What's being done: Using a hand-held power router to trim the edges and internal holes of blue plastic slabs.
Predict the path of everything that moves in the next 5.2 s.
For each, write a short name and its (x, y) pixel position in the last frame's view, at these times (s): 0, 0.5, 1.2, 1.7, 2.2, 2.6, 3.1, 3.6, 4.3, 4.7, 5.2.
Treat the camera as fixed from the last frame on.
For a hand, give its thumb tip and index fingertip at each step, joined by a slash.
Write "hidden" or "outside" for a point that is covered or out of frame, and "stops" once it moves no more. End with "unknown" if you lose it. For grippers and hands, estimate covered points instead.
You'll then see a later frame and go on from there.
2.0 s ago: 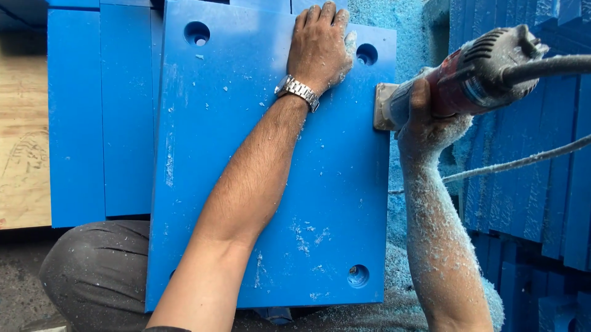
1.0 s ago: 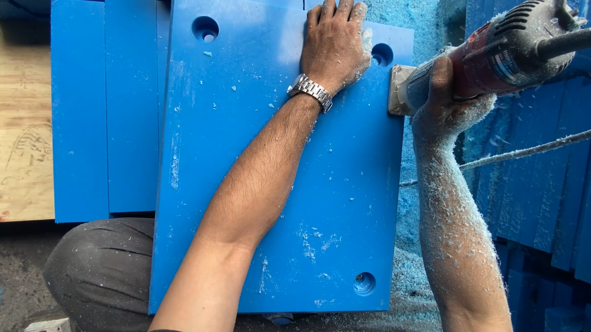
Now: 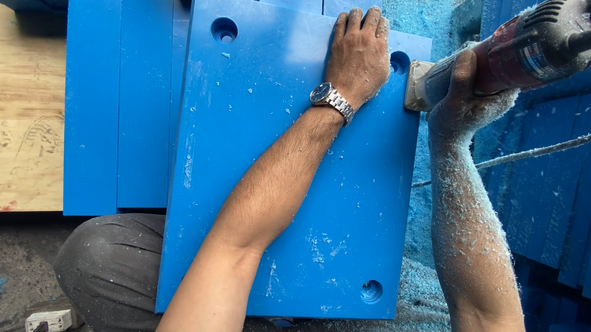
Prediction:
red and grey corded power router: (499, 57) (500, 52) (499, 40) (499, 30) (502, 24) (501, 22) (500, 20) (502, 30) (502, 31) (562, 60) outside
blue plastic slab with four corner holes: (294, 157) (294, 156) (293, 158) (295, 158) (296, 158) (296, 159) (297, 162) (295, 165) (298, 173) (293, 175) (269, 171)
left hand: (379, 42)/(381, 16) (377, 44)/(380, 17) (378, 44)/(381, 17) (378, 44)/(383, 16) (381, 43)/(385, 15) (381, 45)/(386, 16) (380, 48)/(385, 19) (379, 51)/(384, 24) (381, 58)/(383, 33) (412, 78)/(398, 52) (403, 194)/(409, 169)
right hand: (460, 67)/(500, 52) (464, 57)/(500, 43) (467, 50)/(516, 33) (471, 38)/(525, 22) (472, 29)/(520, 10) (473, 32)/(522, 11) (475, 19)/(517, 5) (472, 42)/(526, 21) (469, 38)/(523, 14) (527, 70)/(558, 46) (579, 237)/outside

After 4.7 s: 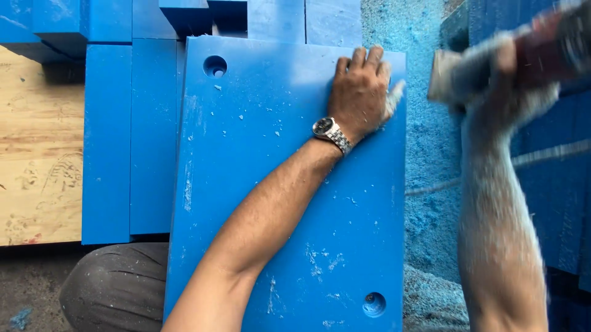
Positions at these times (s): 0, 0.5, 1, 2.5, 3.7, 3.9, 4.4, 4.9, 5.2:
red and grey corded power router: (526, 59) (585, 227) (512, 244) (447, 256) (453, 253) (455, 254) (455, 248) (453, 237) (456, 232)
blue plastic slab with four corner holes: (290, 183) (267, 180) (249, 135) stops
left hand: (394, 85)/(379, 62) (397, 195)/(400, 170) (332, 244)/(349, 212) (375, 270)/(374, 215) (378, 271)/(376, 214) (375, 274)/(366, 210) (344, 243)/(359, 217) stops
right hand: (494, 71)/(523, 47) (556, 223)/(585, 200) (474, 246)/(498, 217) (401, 252)/(448, 231) (405, 249)/(451, 227) (405, 252)/(454, 229) (406, 244)/(450, 229) (406, 237)/(455, 224) (405, 233)/(454, 221)

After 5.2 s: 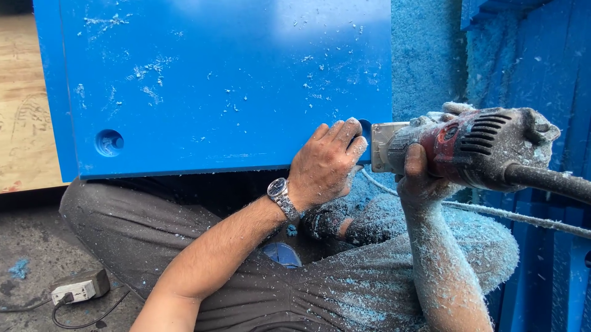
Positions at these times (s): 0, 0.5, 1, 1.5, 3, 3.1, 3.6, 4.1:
red and grey corded power router: (462, 147) (464, 133) (467, 121) (468, 108) (473, 72) (473, 69) (475, 57) (476, 43)
right hand: (407, 153)/(460, 136) (412, 140)/(472, 128) (416, 128)/(469, 116) (418, 117)/(479, 107) (423, 83)/(478, 72) (423, 80)/(474, 68) (426, 68)/(480, 56) (425, 55)/(467, 35)

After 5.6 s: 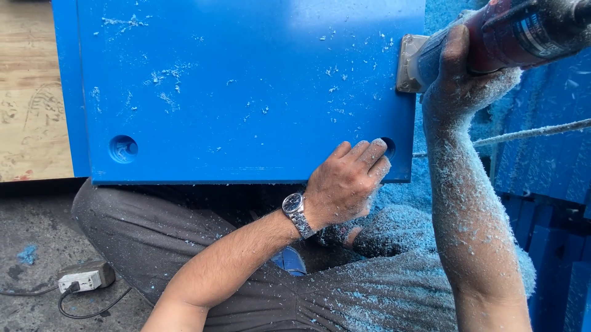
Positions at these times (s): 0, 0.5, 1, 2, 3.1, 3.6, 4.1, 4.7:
red and grey corded power router: (499, 35) (499, 25) (498, 15) outside outside outside (491, 18) outside
blue plastic slab with four corner holes: (252, 61) (251, 62) (251, 62) (250, 64) (249, 65) (249, 64) (237, 70) (246, 72)
left hand: (367, 182)/(382, 160) (365, 185)/(380, 164) (369, 182)/(381, 165) (371, 189)/(383, 170) (383, 188)/(384, 172) (393, 191)/(384, 171) (406, 197)/(380, 170) (414, 189)/(384, 180)
right hand: (451, 60)/(498, 44) (452, 36)/(497, 15) (449, 44)/(504, 22) (462, 13)/outside outside outside (455, 8)/outside outside

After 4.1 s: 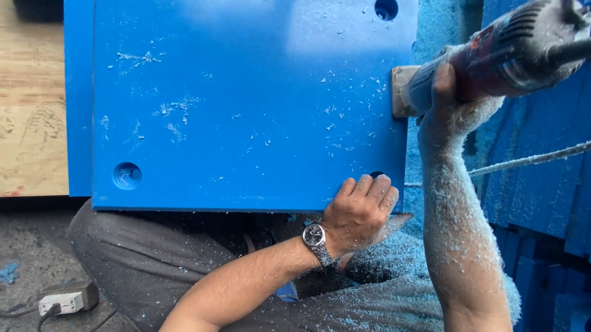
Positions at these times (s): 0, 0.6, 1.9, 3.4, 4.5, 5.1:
red and grey corded power router: (488, 61) (496, 12) outside outside outside outside
left hand: (409, 220)/(384, 193) (417, 213)/(388, 204) (412, 213)/(391, 203) (412, 216)/(394, 208) stops
right hand: (456, 51)/(489, 25) (456, 23)/(490, 1) outside outside outside outside

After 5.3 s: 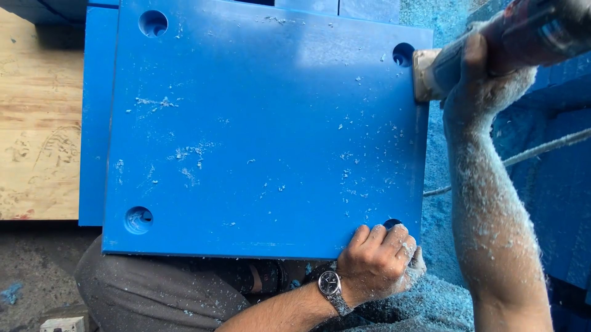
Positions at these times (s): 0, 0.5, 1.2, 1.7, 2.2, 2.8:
red and grey corded power router: (503, 44) (509, 15) (485, 265) (470, 271) (448, 232) (336, 236)
blue plastic slab with four corner holes: (268, 135) (278, 138) (275, 180) stops
left hand: (417, 255)/(401, 245) (424, 259)/(405, 250) (512, 321)/(545, 264) (500, 321)/(527, 259) (459, 302)/(473, 254) (171, 201)/(158, 198)
right hand: (452, 38)/(471, 18) (547, 193)/(560, 133) (452, 247)/(460, 227) (430, 271)/(447, 244) (427, 231)/(433, 219) (338, 223)/(334, 228)

